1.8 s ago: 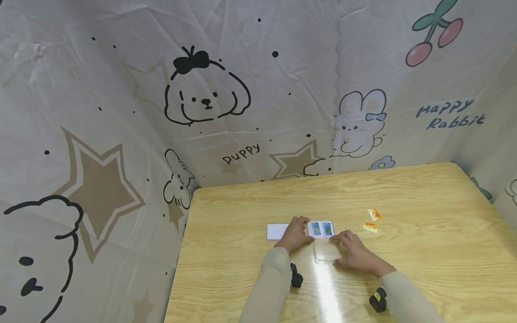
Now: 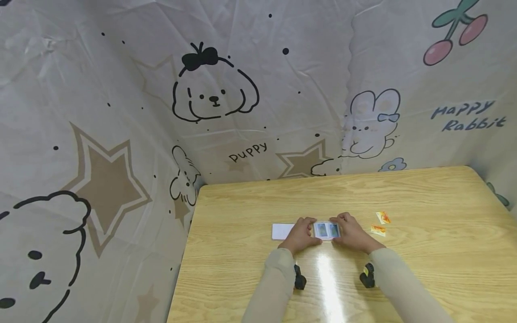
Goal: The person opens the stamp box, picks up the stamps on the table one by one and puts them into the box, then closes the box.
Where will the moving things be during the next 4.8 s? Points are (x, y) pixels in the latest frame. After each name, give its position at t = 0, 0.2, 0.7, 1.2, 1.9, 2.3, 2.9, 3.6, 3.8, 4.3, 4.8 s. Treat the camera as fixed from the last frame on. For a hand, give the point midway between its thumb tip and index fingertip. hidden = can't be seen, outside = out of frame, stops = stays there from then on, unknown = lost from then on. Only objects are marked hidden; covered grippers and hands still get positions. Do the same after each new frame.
left hand: (318, 228) (318, 228) (316, 228) (316, 229) (316, 228) (317, 228) (313, 226) (287, 222) (277, 224) (271, 227) (274, 228)
right hand: (329, 227) (328, 227) (327, 227) (327, 228) (327, 227) (330, 228) (336, 228) (339, 232) (344, 230) (364, 227) (380, 232)

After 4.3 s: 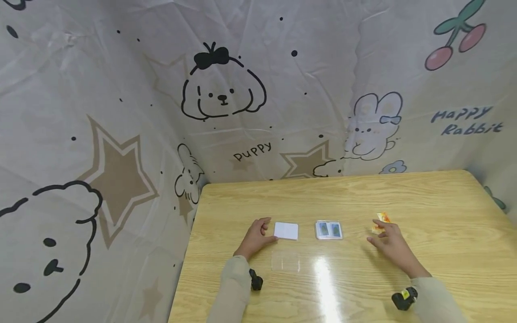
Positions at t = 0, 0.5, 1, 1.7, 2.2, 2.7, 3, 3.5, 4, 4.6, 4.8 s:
orange and yellow stamp: (377, 230) (377, 230) (380, 231) (376, 235) (375, 238) (376, 239) (377, 240) (376, 238) (357, 230) (322, 226) (312, 226)
right hand: (366, 227) (382, 232) (378, 229) (375, 237) (371, 234) (370, 237) (370, 238) (368, 236) (350, 229) (318, 225) (309, 226)

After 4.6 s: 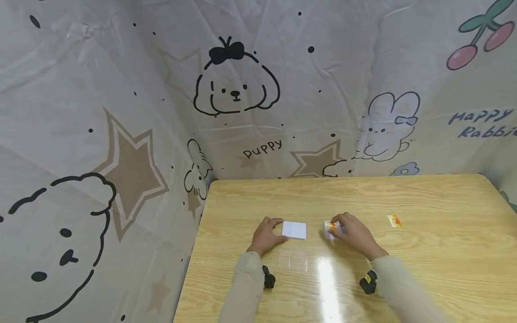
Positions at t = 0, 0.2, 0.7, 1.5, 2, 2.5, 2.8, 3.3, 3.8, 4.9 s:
orange and yellow stamp: (331, 226) (321, 226) (302, 228) (293, 229) stops
right hand: (328, 226) (318, 226) (301, 228) (291, 228) (290, 227) (296, 224) (312, 218) (353, 210) (381, 213) (398, 219)

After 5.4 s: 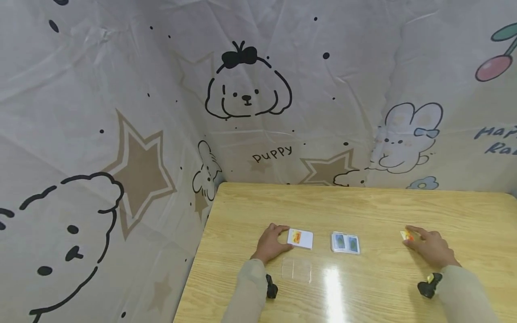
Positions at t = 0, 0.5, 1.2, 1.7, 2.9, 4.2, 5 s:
orange and yellow stamp: (408, 236) (407, 236) (409, 239) (399, 235) (320, 231) (308, 236) (309, 238)
right hand: (402, 229) (401, 231) (400, 235) (389, 232) (315, 230) (304, 237) (305, 240)

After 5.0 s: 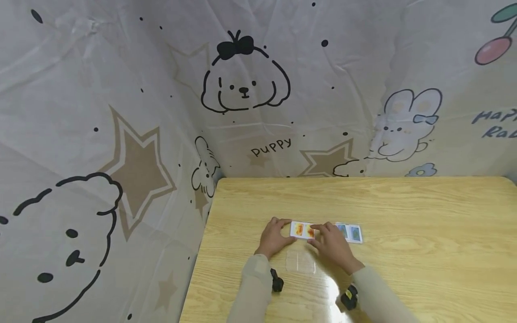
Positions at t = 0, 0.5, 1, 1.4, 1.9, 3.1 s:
clear plastic box lid: (301, 262) (301, 262) (302, 261) (308, 243) (303, 229) (303, 230)
right hand: (307, 233) (304, 262) (307, 259) (314, 239) (309, 227) (306, 230)

